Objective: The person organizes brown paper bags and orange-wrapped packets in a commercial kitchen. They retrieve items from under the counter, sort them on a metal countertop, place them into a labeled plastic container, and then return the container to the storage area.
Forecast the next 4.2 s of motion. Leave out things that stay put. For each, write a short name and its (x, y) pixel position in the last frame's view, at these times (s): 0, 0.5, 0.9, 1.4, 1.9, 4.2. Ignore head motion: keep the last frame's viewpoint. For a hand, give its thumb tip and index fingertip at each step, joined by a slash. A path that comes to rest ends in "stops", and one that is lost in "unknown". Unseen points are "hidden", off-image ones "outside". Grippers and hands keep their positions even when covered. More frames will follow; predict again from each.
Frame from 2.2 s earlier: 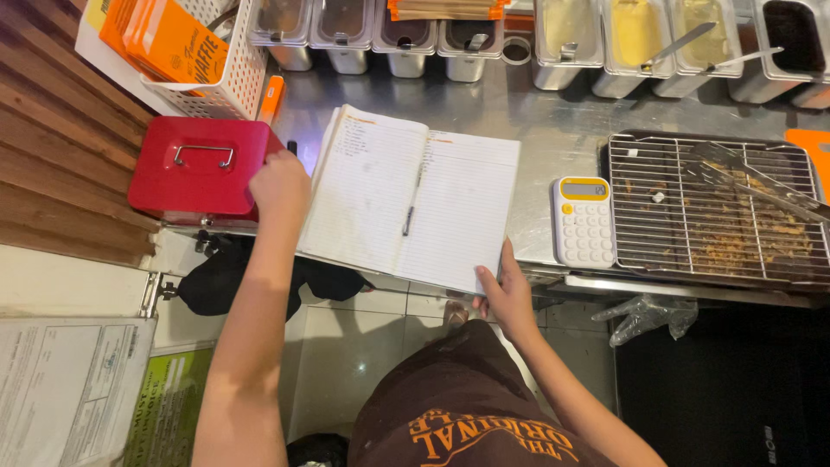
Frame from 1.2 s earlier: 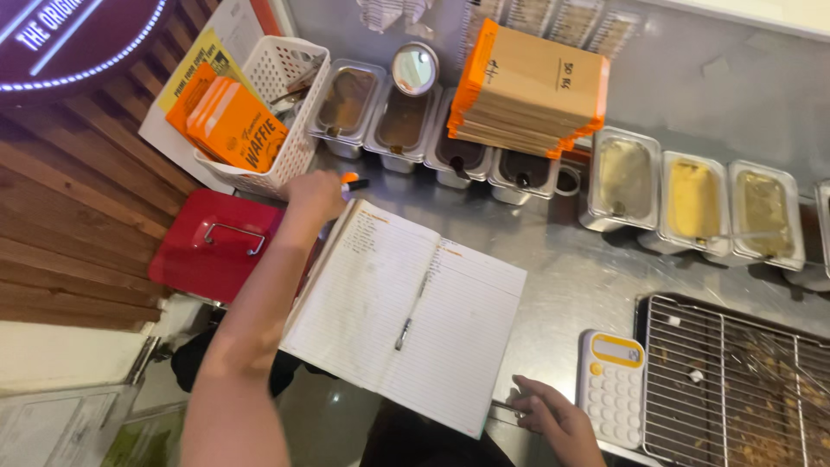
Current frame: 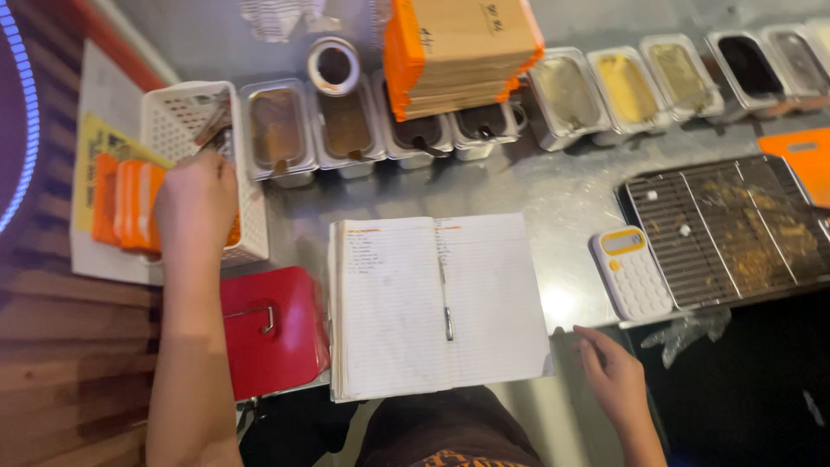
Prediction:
left hand: (226, 163)/(218, 169) (332, 50)/(344, 56) (419, 98)/(429, 108) (445, 105)/(447, 104) (513, 363)/(521, 354) (509, 435)/(491, 444)
right hand: (583, 345)/(578, 331) (591, 302)/(582, 287) (578, 141)/(564, 127) (606, 175)/(587, 162) (616, 378)/(594, 351) (522, 292)/(516, 287)

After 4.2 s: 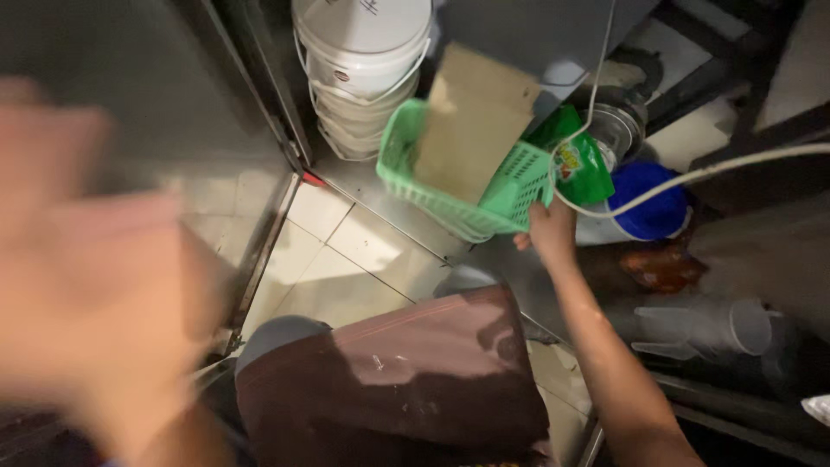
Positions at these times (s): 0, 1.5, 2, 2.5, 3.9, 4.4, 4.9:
green plastic basket: (469, 175) (463, 219) (487, 152) (497, 128) hidden hidden hidden
stack of brown paper bags: (472, 123) (459, 215) (350, 105) (331, 62) hidden hidden hidden
left hand: (220, 265)/(112, 199) (436, 195)/(470, 187) (302, 126)/(219, 69) (265, 131)/(213, 92) unknown
right hand: (537, 205)/(533, 195) (536, 236)/(531, 226) (549, 196)/(551, 185) (541, 172)/(548, 167) unknown

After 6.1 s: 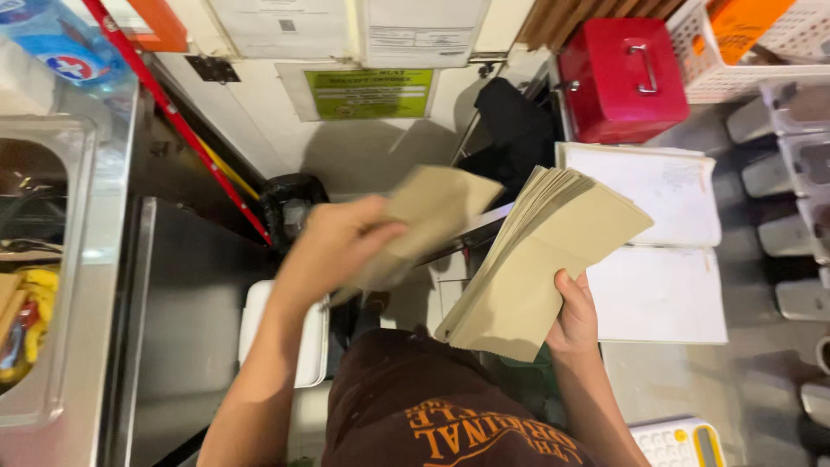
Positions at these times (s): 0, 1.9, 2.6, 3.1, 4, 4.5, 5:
stack of brown paper bags: (542, 263) (549, 350) (608, 321) (494, 280) (763, 199) (683, 243) (679, 228)
steel cabinet door: (469, 231) (438, 257) (503, 268) hidden hidden hidden hidden
few folded brown paper bags: (421, 221) hidden outside stops
left hand: (399, 226)/(393, 217) (372, 274)/(370, 274) (444, 362)/(454, 357) (484, 189)/(460, 171) (637, 91)/(686, 87) (652, 192)/(696, 188) (646, 173)/(665, 170)
right hand: (560, 273)/(551, 235) (655, 379)/(658, 357) (614, 351)/(637, 318) (519, 287)/(519, 254) (722, 248)/(716, 225) (649, 280)/(721, 309) (659, 271)/(727, 297)

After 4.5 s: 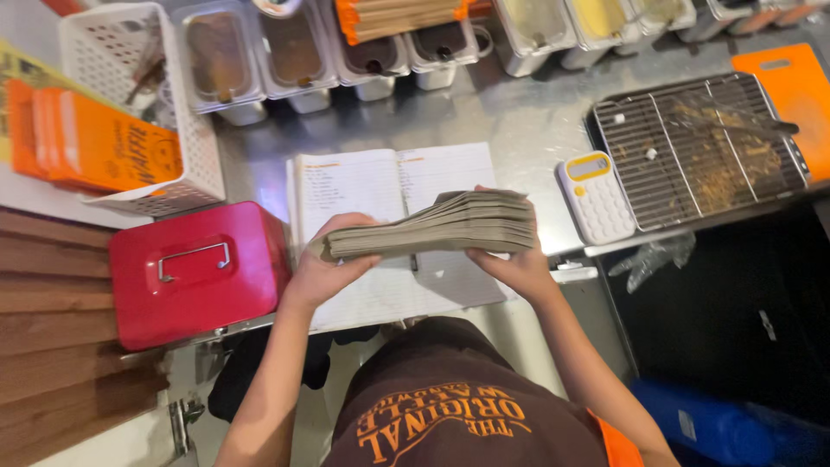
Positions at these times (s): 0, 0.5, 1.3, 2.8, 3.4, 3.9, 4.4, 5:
stack of brown paper bags: (431, 230) (422, 244) outside (526, 245) (469, 303) (482, 295) (518, 267) (508, 267)
thin bunch of brown paper bags: hidden hidden hidden (308, 186) (344, 226) (344, 226) hidden hidden
thin bunch of brown paper bags: hidden hidden hidden hidden hidden hidden (354, 219) (402, 215)
left hand: (376, 261)/(369, 222) (367, 286)/(358, 263) outside (321, 275)/(325, 238) (471, 264)/(481, 221) (475, 251)/(495, 211) (323, 167)/(341, 140) (468, 212)/(475, 183)
right hand: (470, 254)/(494, 198) (463, 251)/(487, 199) outside (550, 246)/(551, 215) (483, 291)/(488, 254) (525, 245)/(484, 239) (543, 250)/(526, 228) (530, 253)/(524, 224)

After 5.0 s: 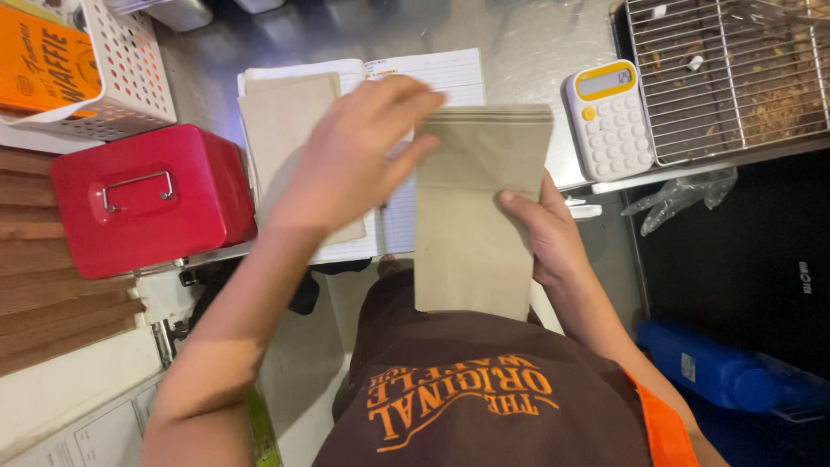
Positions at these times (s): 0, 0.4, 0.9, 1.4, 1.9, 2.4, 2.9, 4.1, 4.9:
stack of brown paper bags: (480, 211) (469, 217) (491, 182) (499, 185) (466, 190) (453, 206) (468, 188) (447, 203) (474, 184)
thin bunch of brown paper bags: hidden hidden (413, 204) (282, 162) (291, 172) (291, 172) hidden hidden hidden
thin bunch of brown paper bags: hidden hidden hidden hidden hidden hidden (333, 181) (285, 177) hidden
left hand: (418, 147)/(424, 109) (456, 167)/(467, 126) (358, 166)/(364, 115) (305, 234)/(306, 212) (334, 234)/(322, 208) (425, 164)/(437, 122) (264, 136)/(267, 85) (430, 146)/(437, 105) (264, 224)/(262, 199)
right hand: (505, 196)/(506, 159) (513, 187)/(492, 158) (502, 178)/(477, 159) (544, 164)/(525, 146) (505, 164)/(491, 141) (478, 190)/(466, 154) (523, 153)/(490, 140) (475, 190)/(471, 152) (516, 162)/(494, 141)

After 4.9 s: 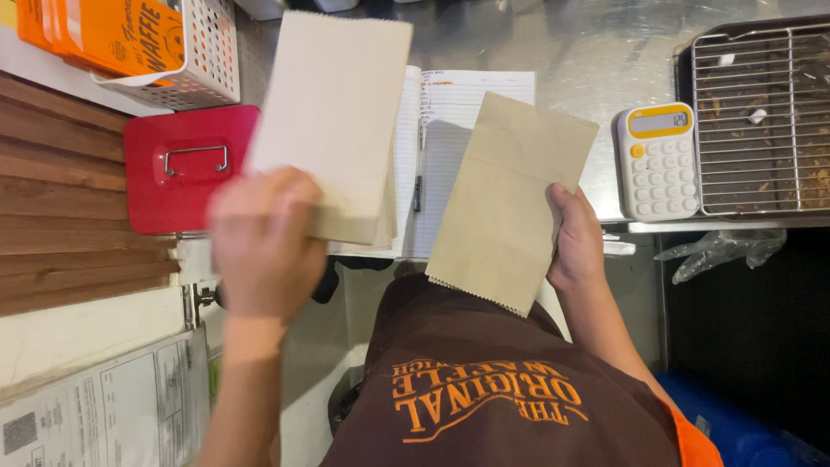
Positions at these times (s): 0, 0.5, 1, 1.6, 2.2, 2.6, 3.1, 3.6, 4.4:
stack of brown paper bags: (511, 204) (475, 203) (474, 192) (471, 192) (478, 208) (474, 195) (528, 193) (500, 195) (403, 221)
thin bunch of brown paper bags: (329, 123) (347, 163) (347, 163) (347, 163) (347, 163) (347, 163) hidden hidden hidden
thin bunch of brown paper bags: hidden hidden hidden hidden hidden (482, 279) (344, 169) (333, 154) (333, 154)
left hand: (310, 209)/(314, 185) (384, 212)/(369, 181) (450, 197)/(456, 165) (479, 209)/(507, 188) (483, 213)/(488, 209) (503, 244)/(534, 218) (346, 108)/(359, 67) (476, 178)/(466, 130) (328, 245)/(327, 226)
right hand: (558, 188)/(538, 164) (521, 189)/(504, 166) (512, 221)/(507, 192) (505, 230)/(495, 202) (509, 228)/(498, 193) (518, 207)/(490, 202) (582, 175)/(566, 156) (516, 189)/(526, 157) (461, 169)/(447, 137)

